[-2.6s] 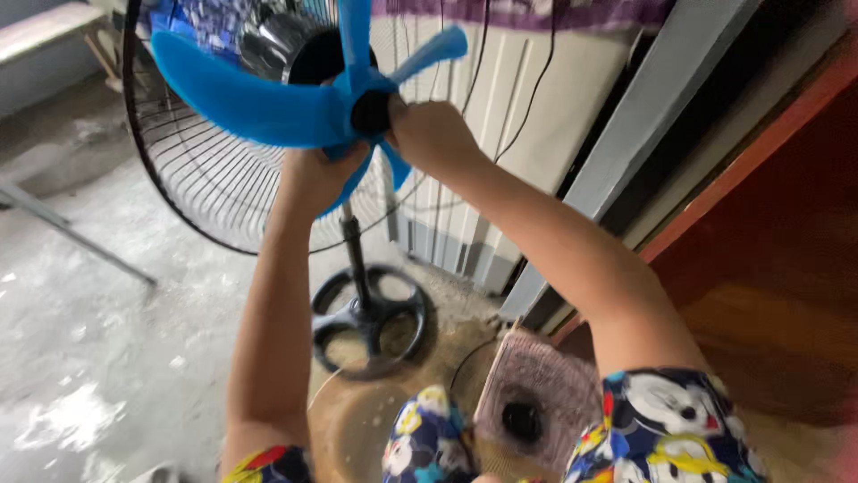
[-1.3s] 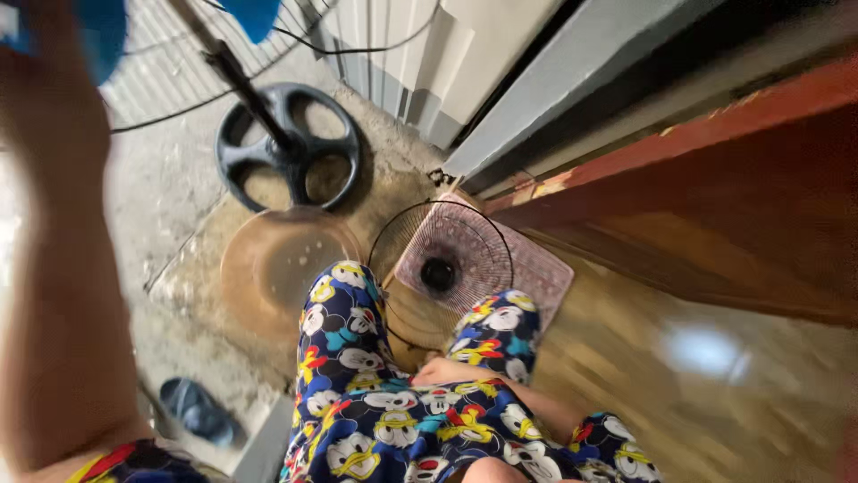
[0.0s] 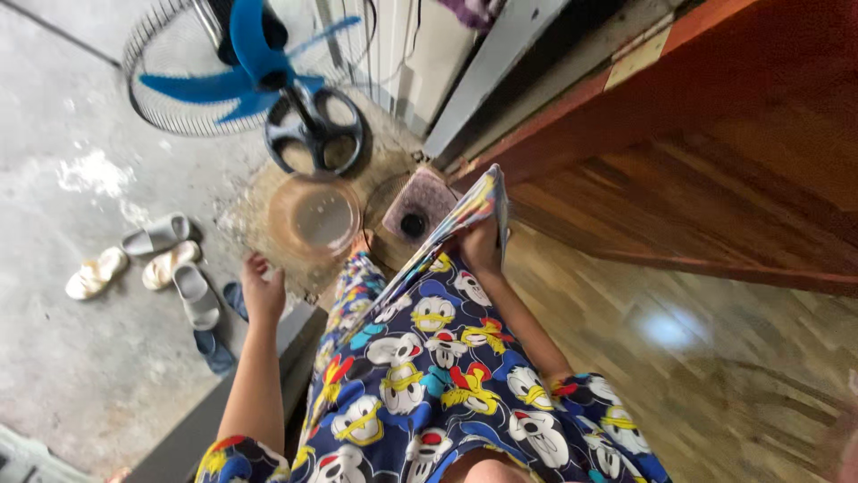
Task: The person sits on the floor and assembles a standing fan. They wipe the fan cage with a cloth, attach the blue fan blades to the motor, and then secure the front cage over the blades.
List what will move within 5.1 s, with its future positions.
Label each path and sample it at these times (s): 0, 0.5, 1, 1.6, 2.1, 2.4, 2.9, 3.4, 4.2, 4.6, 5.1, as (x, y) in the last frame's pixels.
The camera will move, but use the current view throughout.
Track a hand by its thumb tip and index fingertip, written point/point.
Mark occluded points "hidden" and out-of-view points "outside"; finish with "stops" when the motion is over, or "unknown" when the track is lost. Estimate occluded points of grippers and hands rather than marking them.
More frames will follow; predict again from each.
blue fan blades: (261, 78) (268, 74) (302, 85) (300, 84) (305, 95) (301, 96) (298, 91) (294, 84) (295, 85) (283, 88) (278, 84)
black blade locking cap: (273, 81) (273, 81) (273, 81) (273, 81) (273, 81) (273, 81) (273, 81) (273, 81) (303, 75) (299, 85) (290, 83)
left hand: (280, 270)/(258, 251) (265, 102)/(242, 61) (284, 92)/(283, 54) (293, 88)/(295, 49) (292, 105)/(295, 71) (288, 100)/(295, 69) (285, 91)/(292, 57) (284, 83)/(288, 40) (286, 84)/(292, 45) (284, 80)/(278, 44) (266, 202)/(226, 183)
right hand: (457, 218)/(464, 209) (337, 136)/(342, 128) (282, 51)/(284, 43) (303, 95)/(303, 93) (315, 107)/(313, 106) (296, 95)/(293, 100) (295, 89)/(301, 92) (346, 132)/(351, 137) (292, 84)/(295, 88) (289, 91)/(305, 98) (379, 197)/(386, 197)

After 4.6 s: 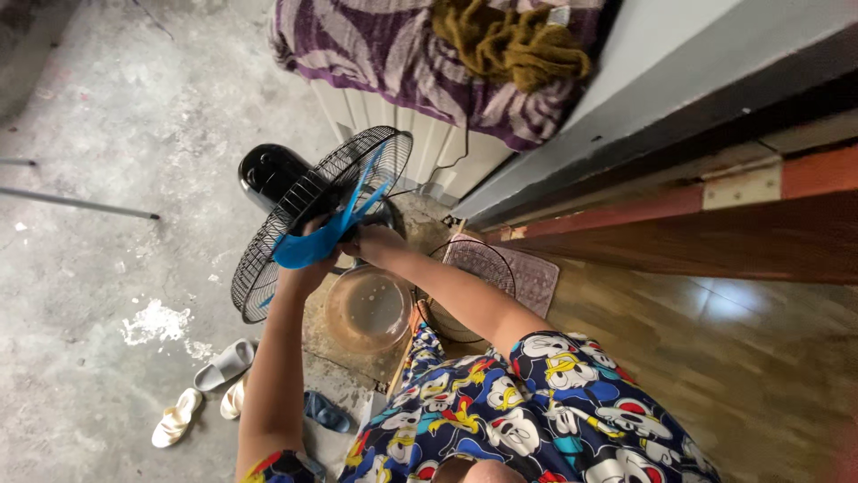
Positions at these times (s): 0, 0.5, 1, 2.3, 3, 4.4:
black wire front fan cage: (468, 288) (468, 288) (468, 288) (486, 261) (466, 315) (416, 343)
left hand: (339, 250)/(325, 218) (344, 362)/(303, 359) (400, 358)/(376, 352) (390, 351)/(386, 339) (291, 378)/(306, 343) (357, 378)/(358, 375)
right hand: (342, 248)/(355, 243) (448, 313)/(452, 307) (459, 361)/(458, 352) (534, 270)/(533, 277) (624, 323)/(623, 324) (507, 237)/(481, 219)

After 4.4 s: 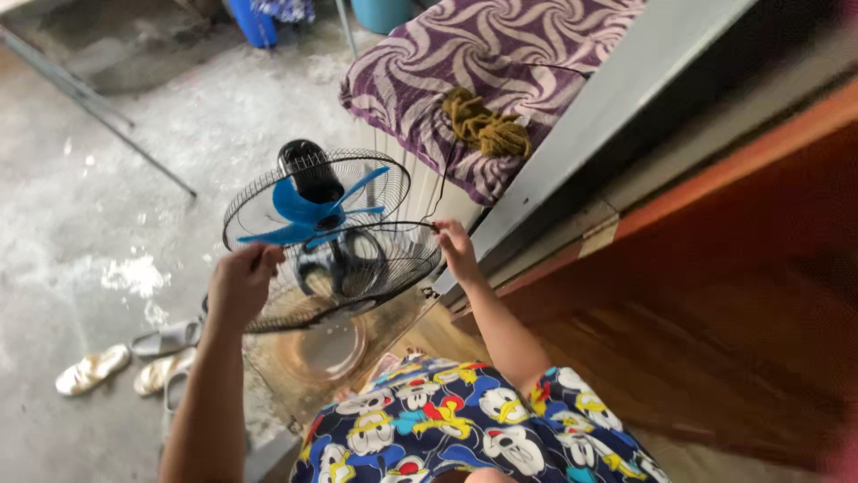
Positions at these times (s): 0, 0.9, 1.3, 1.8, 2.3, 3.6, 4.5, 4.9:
black wire front fan cage: (335, 275) (323, 220) (318, 213) (327, 210) (327, 214) (318, 214) stops
left hand: (277, 247)/(279, 254) (210, 250)/(225, 248) (220, 245)/(227, 242) (239, 243)/(239, 238) (245, 247)/(250, 248) (239, 243)/(243, 253) (233, 243)/(244, 244) (231, 242)/(234, 239)
right hand: (441, 234)/(431, 225) (418, 161)/(423, 185) (418, 168)/(414, 175) (417, 169)/(416, 175) (410, 172)/(407, 180) (417, 170)/(415, 164) (419, 183)/(414, 178) (423, 169)/(414, 170)

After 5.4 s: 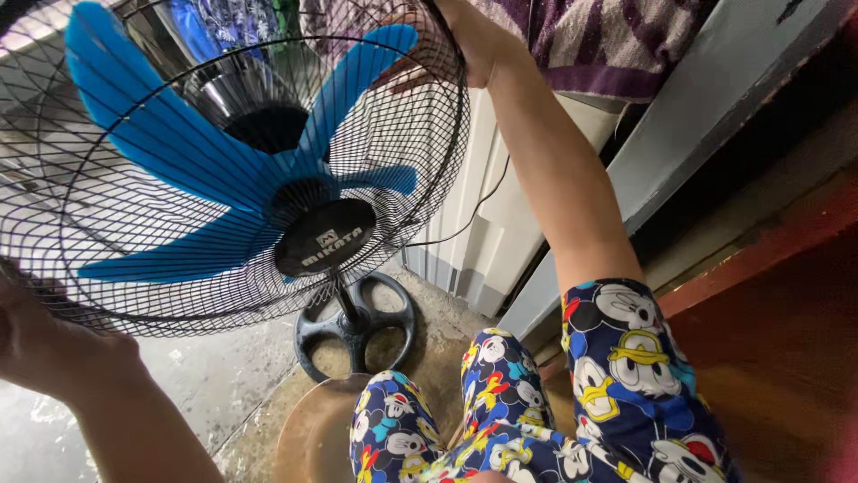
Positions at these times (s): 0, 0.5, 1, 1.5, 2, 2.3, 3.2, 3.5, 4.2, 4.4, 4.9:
black wire front fan cage: (255, 174) (251, 163) (258, 153) (261, 150) (262, 142) (255, 147) (255, 151) (256, 148) (261, 140) stops
left hand: (29, 295)/(27, 275) (30, 281)/(27, 283) outside outside outside outside outside outside outside outside outside
right hand: outside/(391, 24) outside/(392, 2) (445, 135)/(445, 98) (442, 137)/(437, 111) (437, 164)/(417, 148) (432, 177)/(416, 150) (429, 178)/(412, 162) (433, 179)/(415, 163) (435, 177)/(411, 157) (434, 177)/(417, 159) (435, 178)/(409, 159)

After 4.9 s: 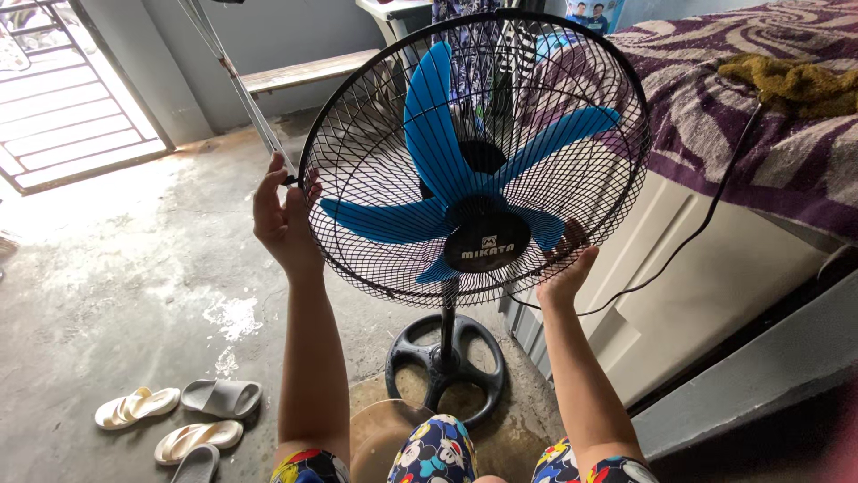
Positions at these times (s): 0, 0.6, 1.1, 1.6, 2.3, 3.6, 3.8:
black wire front fan cage: (476, 164) (478, 163) (478, 159) (475, 158) (479, 162) (472, 194) (472, 194)
left hand: (295, 188)/(282, 169) (286, 188)/(288, 170) (276, 162)/(339, 165) (281, 160)/(336, 163) (291, 162)/(339, 160) (504, 133)/(470, 67) (489, 135)/(466, 83)
right hand: (597, 248)/(576, 226) (600, 247)/(579, 223) (598, 249)/(583, 225) (594, 249)/(578, 229) (599, 255)/(577, 229) (547, 286)/(537, 276) (547, 289)/(539, 279)

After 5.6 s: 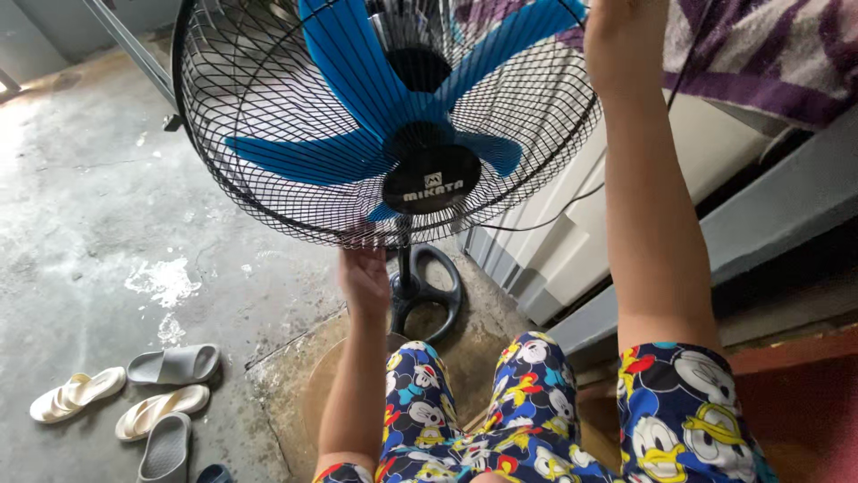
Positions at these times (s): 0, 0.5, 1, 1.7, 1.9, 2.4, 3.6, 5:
black wire front fan cage: (395, 107) (395, 115) (401, 113) (409, 111) (412, 108) (401, 104) (451, 84) (442, 86)
left hand: (345, 243)/(353, 226) (342, 245)/(348, 232) (330, 232)/(341, 216) (287, 229)/(320, 184) (292, 224)/(322, 185) (284, 232)/(311, 180) (236, 137)/(207, 113) (230, 162)/(223, 151)
right hand: outside/(611, 1) outside/(618, 13) outside/(619, 29) outside/(617, 14) outside outside/(595, 3) (546, 184)/(527, 163) (479, 182)/(480, 137)

